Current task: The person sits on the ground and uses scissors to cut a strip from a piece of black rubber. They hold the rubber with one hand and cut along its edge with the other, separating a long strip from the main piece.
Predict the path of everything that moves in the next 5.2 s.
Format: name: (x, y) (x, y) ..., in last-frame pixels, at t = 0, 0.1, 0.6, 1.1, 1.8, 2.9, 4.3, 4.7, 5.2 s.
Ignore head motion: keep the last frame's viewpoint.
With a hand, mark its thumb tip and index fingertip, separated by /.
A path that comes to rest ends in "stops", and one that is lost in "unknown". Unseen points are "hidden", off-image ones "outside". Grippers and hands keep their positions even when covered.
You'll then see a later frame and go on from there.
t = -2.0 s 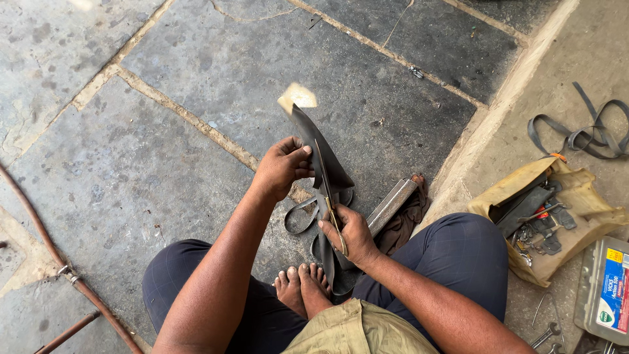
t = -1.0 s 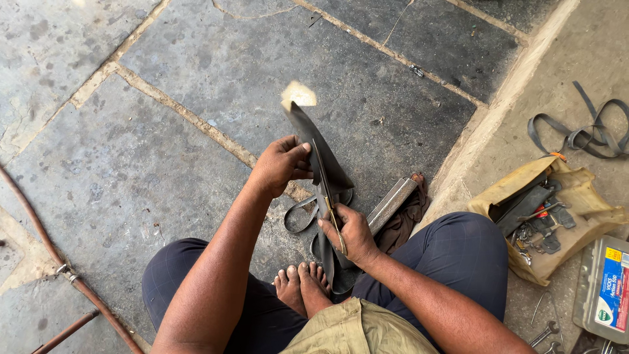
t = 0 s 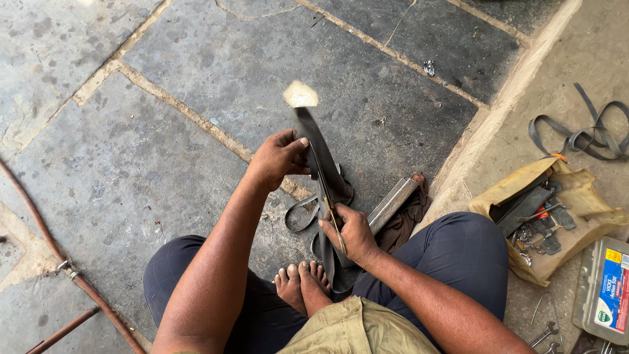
brass-handled scissors: (327, 200) (328, 200) (328, 200) (330, 199) (328, 198) (330, 199) (331, 198) (379, 168) (517, 303)
wide black rubber piece: (322, 157) (322, 158) (321, 154) (326, 159) (325, 163) (326, 169) (324, 190) (331, 211) (331, 211)
long thin black rubber strip: (301, 213) (301, 214) (300, 215) (299, 216) (298, 215) (299, 215) (299, 214) (306, 176) (285, 154)
left hand: (304, 139)/(310, 142) (307, 141)/(311, 144) (306, 140)/(310, 145) (311, 145)/(317, 148) (312, 143)/(313, 147) (314, 147)/(316, 152) (317, 152)/(319, 158) (300, 141)/(302, 145) (310, 104)/(309, 108)
right hand: (320, 222)/(327, 221) (319, 222)/(327, 220) (320, 222)/(327, 220) (319, 221)/(326, 218) (317, 222)/(324, 217) (320, 219)/(327, 218) (320, 217)/(329, 219) (367, 195)/(380, 198) (502, 314)/(528, 314)

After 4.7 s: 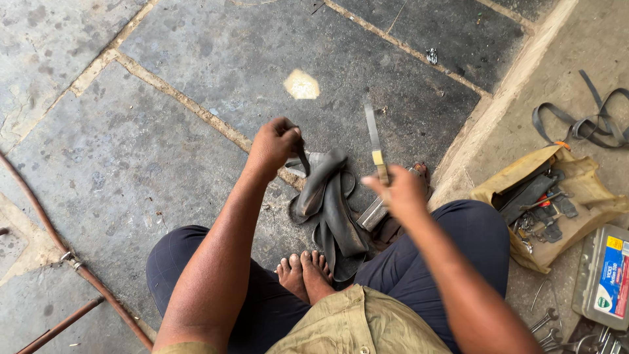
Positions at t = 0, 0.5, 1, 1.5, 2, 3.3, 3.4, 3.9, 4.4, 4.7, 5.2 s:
brass-handled scissors: (377, 155) (514, 288) (532, 161) (420, 116) (408, 140) (434, 126) (440, 122) (380, 198) (461, 144) (482, 103) (372, 212)
wide black rubber piece: (332, 205) (332, 205) (332, 205) (338, 175) (316, 190) outside outside (396, 353) outside outside (378, 290)
long thin black rubber strip: (304, 164) (279, 142) (352, 132) (413, 124) stops
left hand: (297, 129)/(298, 133) (306, 90)/(305, 94) unknown
right hand: (365, 184)/(378, 186) (499, 299)/(525, 298) (498, 184)/(525, 188) (412, 138)/(432, 135) (397, 162)/(414, 163) (395, 167)/(396, 152) (401, 158)/(402, 143) (365, 230)/(355, 205) (415, 189)/(400, 158) (429, 136)/(422, 117) (358, 241)/(349, 223)

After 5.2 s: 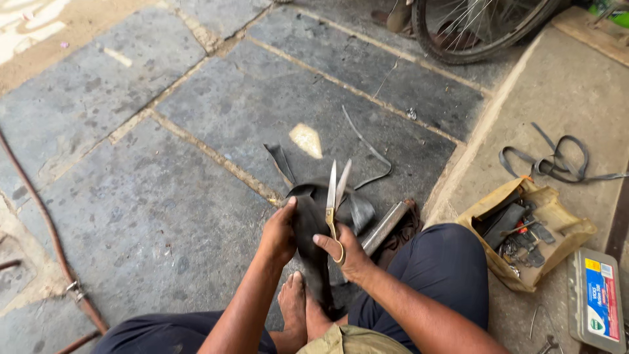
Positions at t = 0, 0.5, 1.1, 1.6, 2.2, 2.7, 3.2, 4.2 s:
brass-handled scissors: (331, 211) (359, 153) (315, 198) (315, 196) (317, 190) (316, 190) (294, 233) (296, 232)
wide black rubber piece: (311, 231) (328, 200) (296, 224) (294, 216) (293, 204) (277, 187) (252, 179) (275, 187)
left hand: (291, 201)/(308, 203) (339, 247)/(336, 240) (280, 200)/(285, 194) (287, 205)/(285, 190) (290, 204)/(289, 193) (268, 194)/(260, 179) (253, 182)/(246, 168) (272, 194)/(268, 176)
right hand: (318, 235)/(312, 223) (333, 167)/(334, 163) (306, 224)/(306, 214) (305, 221)/(308, 212) (308, 211)/(309, 208) (307, 215)/(315, 207) (291, 261)/(296, 254) (290, 257)/(297, 249)

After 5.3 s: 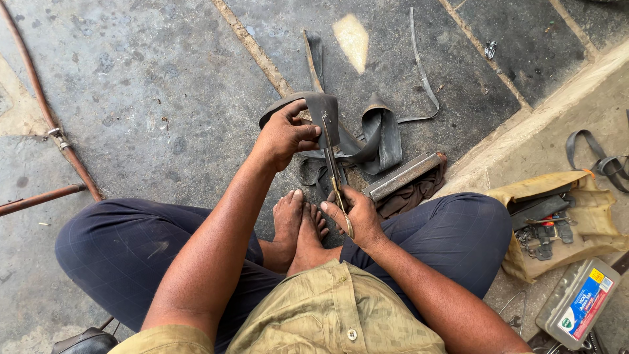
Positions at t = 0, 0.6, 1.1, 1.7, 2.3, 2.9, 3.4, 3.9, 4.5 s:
wide black rubber piece: (321, 122) (320, 122) (327, 129) (331, 137) (334, 144) (337, 143) stops
left hand: (318, 129)/(316, 103) (317, 130)/(313, 103) (321, 142)/(318, 113) (323, 144)/(323, 121) (323, 148)/(326, 125) (323, 141)/(326, 126) (322, 142)/(323, 122) (325, 145)/(328, 122) (326, 146)/(331, 124)

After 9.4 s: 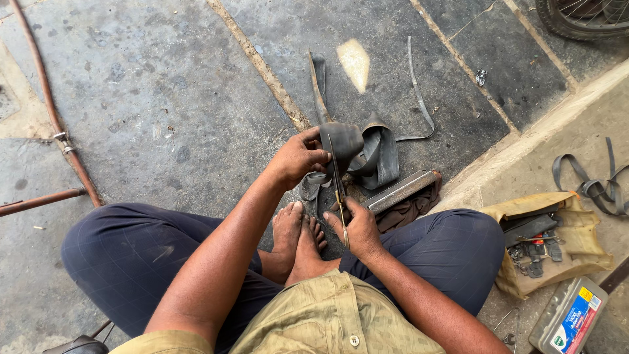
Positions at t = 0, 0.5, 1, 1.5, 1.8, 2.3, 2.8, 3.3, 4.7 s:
left hand: (326, 158)/(332, 131) (325, 150)/(330, 126) (322, 146)/(327, 122) (325, 150)/(330, 124) (328, 155)/(334, 128) (326, 151)/(331, 126) (325, 147)/(330, 124) (326, 148)/(330, 127) (329, 154)/(335, 131)

